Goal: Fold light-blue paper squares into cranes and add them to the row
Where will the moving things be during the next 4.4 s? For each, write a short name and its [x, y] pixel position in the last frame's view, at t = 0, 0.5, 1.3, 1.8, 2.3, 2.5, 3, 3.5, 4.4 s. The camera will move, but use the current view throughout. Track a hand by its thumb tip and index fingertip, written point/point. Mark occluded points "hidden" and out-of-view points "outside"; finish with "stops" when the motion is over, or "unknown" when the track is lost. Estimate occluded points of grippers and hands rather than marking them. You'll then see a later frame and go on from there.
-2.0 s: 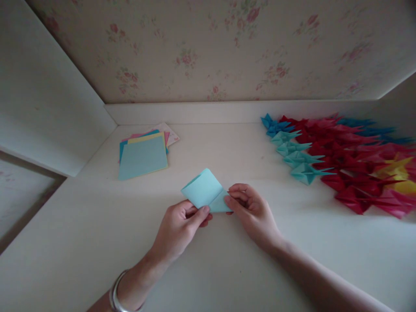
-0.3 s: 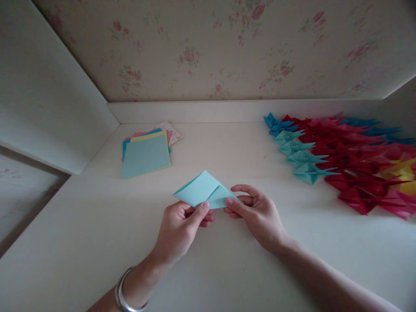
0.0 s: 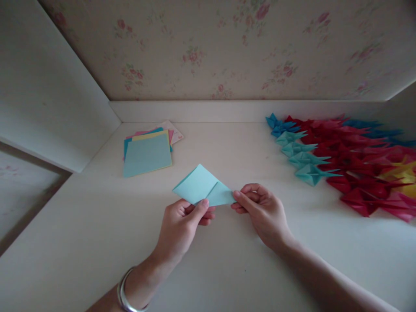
folded light-blue paper: [203, 188] [201, 182] [209, 186] [217, 198] [218, 193] [221, 193] [221, 192] [225, 195] [223, 200]
left hand: [209, 200]/[210, 208] [202, 195]/[196, 189] [199, 198]/[202, 201] [207, 199]/[208, 194] [208, 201]/[207, 185] [211, 206]/[214, 199] [213, 209]/[216, 207] [215, 208]/[214, 203] [221, 211]/[223, 219]
right hand: [235, 191]/[241, 194] [227, 204]/[233, 197] [243, 204]/[239, 188] [225, 224]/[221, 221] [233, 209]/[228, 211] [236, 204]/[233, 214] [236, 201]/[234, 210] [239, 203]/[252, 220] [237, 206]/[248, 218]

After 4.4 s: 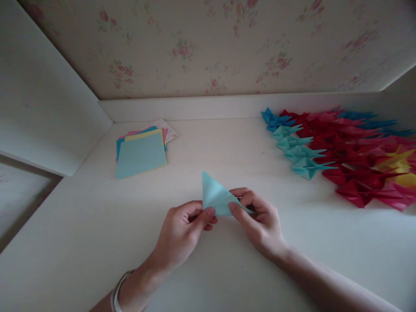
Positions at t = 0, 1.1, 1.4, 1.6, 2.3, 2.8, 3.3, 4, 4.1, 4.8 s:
folded light-blue paper: [218, 198] [214, 196] [215, 194] [214, 194] [215, 198] [216, 197] [205, 190] [219, 200] [218, 200] [217, 206]
left hand: [215, 210]/[218, 217] [211, 202]/[216, 211] [211, 202]/[216, 212] [217, 209]/[218, 213] [216, 211]/[219, 221] [213, 209]/[217, 218] [204, 201]/[207, 210] [218, 213]/[219, 221] [218, 213]/[220, 221] [213, 211]/[216, 221]
right hand: [232, 204]/[243, 215] [226, 200]/[228, 192] [226, 201]/[228, 192] [226, 200]/[228, 193] [226, 199]/[228, 193] [218, 210]/[223, 188] [229, 194]/[233, 186] [216, 215]/[223, 190] [216, 215]/[224, 189] [250, 181]/[243, 179]

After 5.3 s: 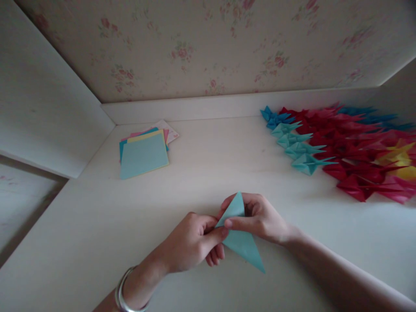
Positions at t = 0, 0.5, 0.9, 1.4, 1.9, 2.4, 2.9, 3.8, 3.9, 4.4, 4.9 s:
folded light-blue paper: [240, 234] [239, 237] [236, 225] [222, 206] [220, 207] [221, 219] [229, 210] [235, 228] [230, 225] [216, 218] [215, 209]
left hand: [231, 227]/[225, 250] [232, 232]/[223, 257] [226, 219]/[222, 242] [208, 202]/[206, 193] [228, 223]/[221, 206] [225, 219]/[223, 207] [229, 230]/[222, 193] [221, 207]/[224, 204] [217, 204]/[219, 201] [209, 199]/[208, 193] [206, 199]/[206, 191]
right hand: [225, 221]/[223, 214] [230, 201]/[225, 206] [236, 189]/[232, 199] [225, 200]/[228, 213] [222, 218]/[218, 211] [226, 214]/[221, 209] [226, 207]/[227, 210] [228, 217]/[223, 205] [229, 219]/[222, 202] [224, 200]/[218, 203] [231, 203]/[222, 196]

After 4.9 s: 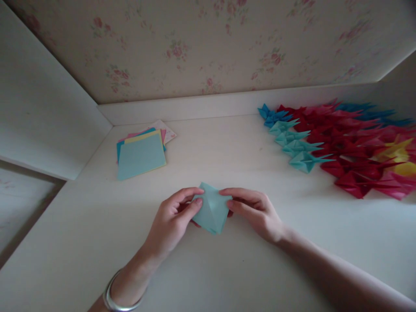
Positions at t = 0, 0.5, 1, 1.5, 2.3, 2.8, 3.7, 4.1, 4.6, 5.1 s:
folded light-blue paper: [212, 209] [216, 212] [212, 211] [209, 215] [207, 215] [208, 214] [216, 215] [216, 214] [218, 220] [214, 223]
left hand: [203, 199]/[202, 191] [211, 226]/[211, 197] [203, 224]/[221, 202] [210, 218]/[216, 205] [211, 207]/[215, 198] [215, 217]/[221, 205] [216, 212]/[219, 228] [216, 211]/[224, 211] [211, 208]/[216, 201] [206, 204]/[212, 203]
right hand: [227, 203]/[219, 196] [233, 217]/[225, 198] [226, 218]/[216, 212] [225, 215]/[216, 209] [225, 206]/[217, 207] [224, 209]/[222, 217] [222, 205]/[220, 210] [222, 205]/[218, 209] [218, 207]/[218, 210] [219, 206]/[219, 213]

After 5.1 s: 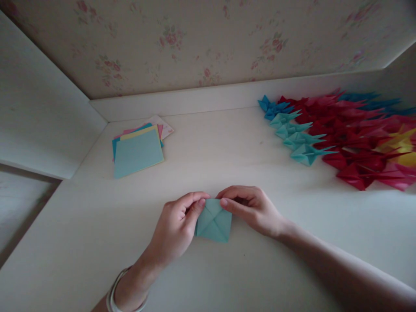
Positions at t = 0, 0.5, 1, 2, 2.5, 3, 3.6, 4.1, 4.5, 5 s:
folded light-blue paper: [214, 219] [210, 216] [211, 221] [218, 197] [218, 200] [218, 205] [223, 216] [224, 223] [216, 215] [211, 210]
left hand: [205, 200]/[212, 199] [202, 196]/[207, 195] [206, 198]/[209, 197] [200, 199]/[204, 203] [205, 202]/[208, 189] [209, 202]/[214, 192] [216, 209]/[224, 198] [221, 209]/[224, 200] [218, 205]/[218, 202] [210, 199]/[205, 187]
right hand: [219, 202]/[219, 209] [221, 199]/[216, 204] [217, 206]/[215, 208] [228, 186]/[228, 190] [226, 194]/[229, 196] [221, 196]/[217, 193] [218, 198]/[214, 194] [219, 200]/[216, 204] [219, 199]/[214, 200] [219, 204]/[214, 194]

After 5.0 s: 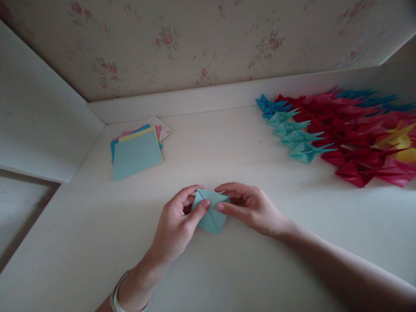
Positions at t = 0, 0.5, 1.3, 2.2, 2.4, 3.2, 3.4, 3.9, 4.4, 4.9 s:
folded light-blue paper: [211, 211] [209, 207] [217, 215] [219, 205] [216, 208] [218, 215] [219, 216] [220, 210] [224, 198] [209, 196]
left hand: [209, 200]/[204, 188] [207, 203]/[202, 187] [213, 206]/[210, 198] [218, 207]/[218, 197] [219, 204]/[213, 193] [221, 208]/[214, 196] [223, 212]/[213, 194] [223, 219]/[212, 188] [212, 217]/[210, 181] [205, 205]/[210, 210]
right hand: [218, 205]/[213, 195] [225, 194]/[215, 187] [221, 194]/[219, 196] [224, 185]/[226, 187] [221, 191]/[223, 192] [218, 198]/[219, 192] [219, 198]/[220, 191] [218, 201]/[218, 187] [228, 186]/[229, 179] [229, 197]/[229, 214]

